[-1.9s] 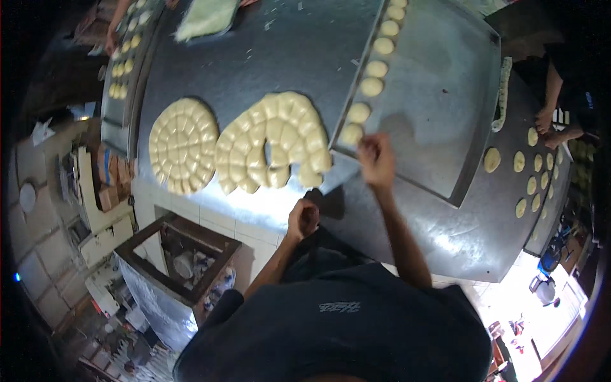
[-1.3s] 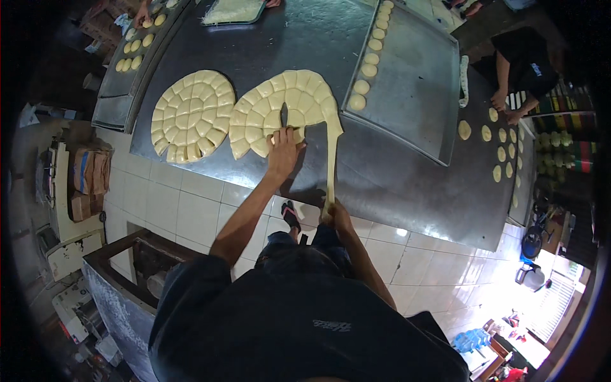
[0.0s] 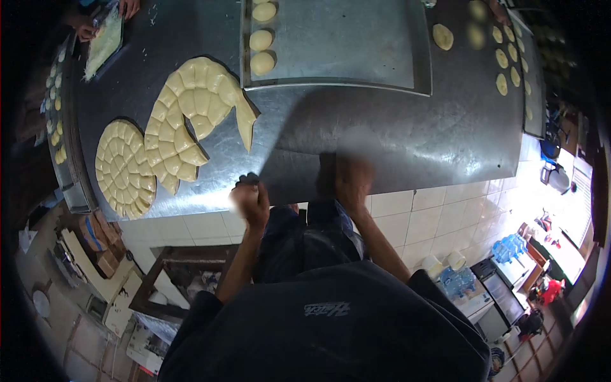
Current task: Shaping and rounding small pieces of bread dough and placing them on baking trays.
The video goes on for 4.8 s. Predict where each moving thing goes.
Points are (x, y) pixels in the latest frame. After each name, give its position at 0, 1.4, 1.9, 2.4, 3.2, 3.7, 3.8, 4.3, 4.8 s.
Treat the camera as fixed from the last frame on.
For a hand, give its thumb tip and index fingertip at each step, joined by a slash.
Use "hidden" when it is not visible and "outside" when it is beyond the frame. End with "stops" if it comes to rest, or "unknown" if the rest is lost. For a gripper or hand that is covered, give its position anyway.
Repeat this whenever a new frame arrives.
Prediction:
scored dough slab with torn gap: (191, 115) (191, 115) (194, 113) (189, 116) (173, 132) (186, 118) stops
small dough ball: hidden (312, 172) (313, 63) (299, 59) stops
small dough ball: hidden (293, 161) (309, 45) (298, 37) stops
small dough ball: hidden hidden hidden hidden (400, 170) (380, 162) (378, 157) (356, 172) (382, 164)
small dough ball: hidden hidden hidden (272, 157) (250, 199) (237, 170) (235, 162) stops
left hand: (255, 179)/(246, 183) (294, 173)/(281, 151) (259, 158)/(245, 156) (280, 164)/(270, 161) (263, 201)/(250, 193) (244, 173)/(232, 174) (246, 159)/(234, 160) (260, 171)/(250, 174) (250, 160)/(240, 161)
right hand: (355, 157)/(360, 154) (304, 181)/(320, 157) (295, 57)/(320, 46) (237, 98)/(237, 78) (408, 171)/(409, 165) (384, 159)/(392, 161) (383, 144)/(392, 146) (358, 156)/(366, 153) (379, 156)/(385, 159)

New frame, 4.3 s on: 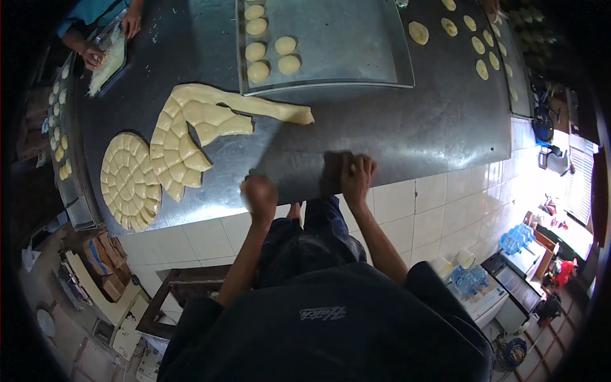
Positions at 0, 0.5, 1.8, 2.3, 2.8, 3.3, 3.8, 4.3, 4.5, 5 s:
small dough ball: (353, 168) (377, 157) (303, 64) (285, 21) stops
small dough ball: (235, 168) (234, 167) (293, 49) (282, 7) stops
small dough ball: hidden hidden hidden hidden (281, 149) (467, 326) (439, 159) (356, 157) (358, 154) (363, 147)
small dough ball: hidden hidden hidden hidden (247, 119) (270, 109) (357, 146) (238, 184) (258, 183) (230, 171)
left hand: (260, 176)/(251, 179) (250, 167)/(240, 168) (259, 171)/(255, 171) (264, 169)/(260, 171) (238, 111)/(253, 112) (239, 93)/(250, 92) (358, 158)/(362, 153) (247, 168)/(237, 171) (263, 170)/(253, 174) (242, 160)/(232, 162)
right hand: (353, 152)/(361, 149) (373, 150)/(379, 152) (286, 63)/(303, 52) (274, 80)/(290, 63) (271, 136)/(282, 126) (478, 310)/(488, 266) (445, 162)/(437, 153) (351, 144)/(358, 139) (327, 147)/(335, 141) (352, 135)/(356, 135)

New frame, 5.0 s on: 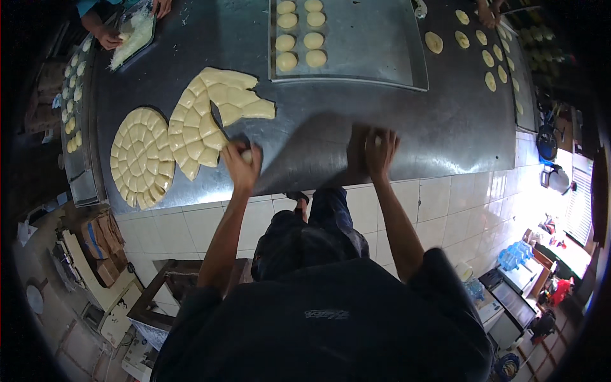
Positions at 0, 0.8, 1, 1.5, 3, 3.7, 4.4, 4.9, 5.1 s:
small dough ball: (377, 141) (341, 145) (327, 146) outside outside stops
small dough ball: (246, 156) (286, 148) (305, 136) outside outside stops
small dough ball: hidden hidden hidden hidden (295, 176) (337, 166) (385, 155) (342, 155) (347, 159)
small dough ball: hidden hidden hidden hidden (224, 157) (234, 163) (246, 171) (273, 175) (262, 174)
left hand: (259, 146)/(248, 147) (296, 160)/(280, 142) (303, 151)/(290, 130) (284, 152)/(281, 152) (219, 153)/(211, 158) (279, 168)/(269, 165) (256, 164)/(247, 165) (276, 167)/(265, 162) (276, 179)/(260, 167)
right hand: (366, 130)/(370, 131) (329, 155)/(350, 140) (309, 157)/(328, 130) outside (294, 171)/(295, 166) (364, 161)/(370, 160) (375, 144)/(379, 143) (343, 146)/(351, 139) (335, 168)/(352, 154)

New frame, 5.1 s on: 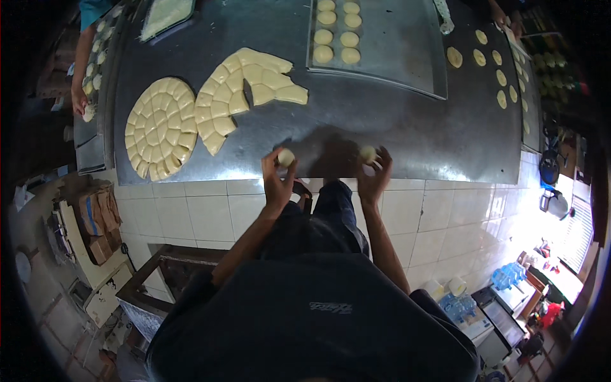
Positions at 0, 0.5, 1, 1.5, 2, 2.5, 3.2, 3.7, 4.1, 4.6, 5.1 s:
small dough ball: (368, 154) (319, 138) outside stops
small dough ball: (284, 158) (304, 125) outside stops
small dough ball: hidden hidden hidden (287, 93) (302, 145) (368, 137) (375, 147) (355, 134) (327, 141) (354, 50) outside
small dough ball: hidden hidden hidden hidden (262, 97) (284, 129) (266, 152) (284, 143) (305, 130) (348, 36) outside
left hand: (297, 165)/(283, 151) (271, 143)/(266, 141) (276, 150)/(272, 153) (274, 141)/(268, 142) (268, 92)/(252, 93) (293, 134)/(277, 131) (276, 147)/(270, 146) (290, 141)/(282, 137) (304, 142)/(294, 124) (285, 138)/(283, 138) (288, 147)/(285, 149)
right hand: (355, 160)/(373, 149) (308, 133)/(314, 115) outside (286, 96)/(293, 87) (305, 148)/(314, 138) (362, 134)/(370, 131) (364, 141)/(370, 138) (351, 131)/(357, 129) (327, 151)/(346, 133) (338, 48)/(353, 40) outside

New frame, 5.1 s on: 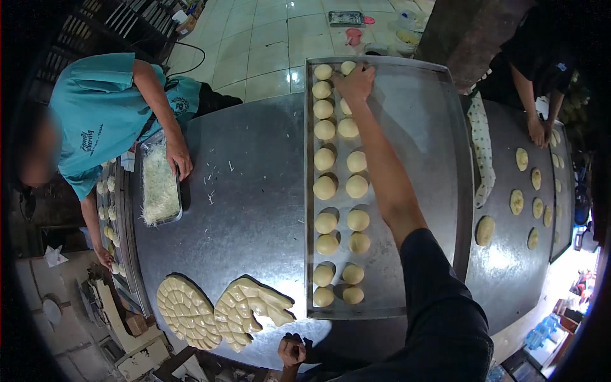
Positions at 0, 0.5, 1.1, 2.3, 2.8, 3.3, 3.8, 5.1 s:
small dough ball: hidden hidden (293, 334) hidden (376, 356) (366, 359) (356, 362) (377, 294)
small dough ball: hidden hidden (286, 306) (304, 342) (289, 345) (292, 328) (297, 359) (377, 273)
left hand: (301, 341)/(299, 342) (301, 337)/(298, 337) (273, 321)/(278, 316) (305, 334)/(295, 332) (300, 338)/(289, 336) (302, 332)/(293, 329) (307, 359)/(298, 354) (308, 338)/(304, 339)
right hand: (336, 71)/(361, 61) (307, 316)/(313, 309) (295, 324)/(301, 313) (362, 329)/(369, 324) (377, 343)/(383, 341) (384, 333)/(388, 333) (351, 356)/(361, 354) (362, 292)/(382, 284)

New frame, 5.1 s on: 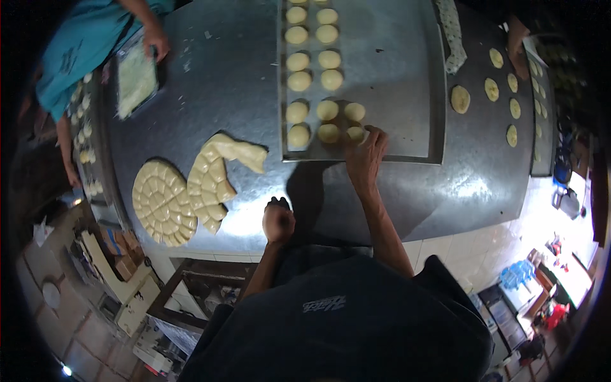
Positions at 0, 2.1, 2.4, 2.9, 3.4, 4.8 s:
small dough ball: hidden (364, 219) (364, 219) (370, 222) hidden (376, 95)
small dough ball: hidden (307, 216) (270, 224) (270, 219) (273, 209) (368, 78)
angular dough piece: hidden (105, 253) (247, 164) stops
left hand: (289, 212)/(285, 213) (108, 257)/(108, 248) (270, 225)/(265, 221) (274, 212)/(265, 212) (277, 198)/(269, 201) (289, 204)/(284, 206)
right hand: (341, 137)/(360, 130) (292, 220)/(306, 209) (307, 198)/(320, 185) (376, 211)/(381, 206) (354, 200)/(359, 200) (357, 82)/(376, 74)

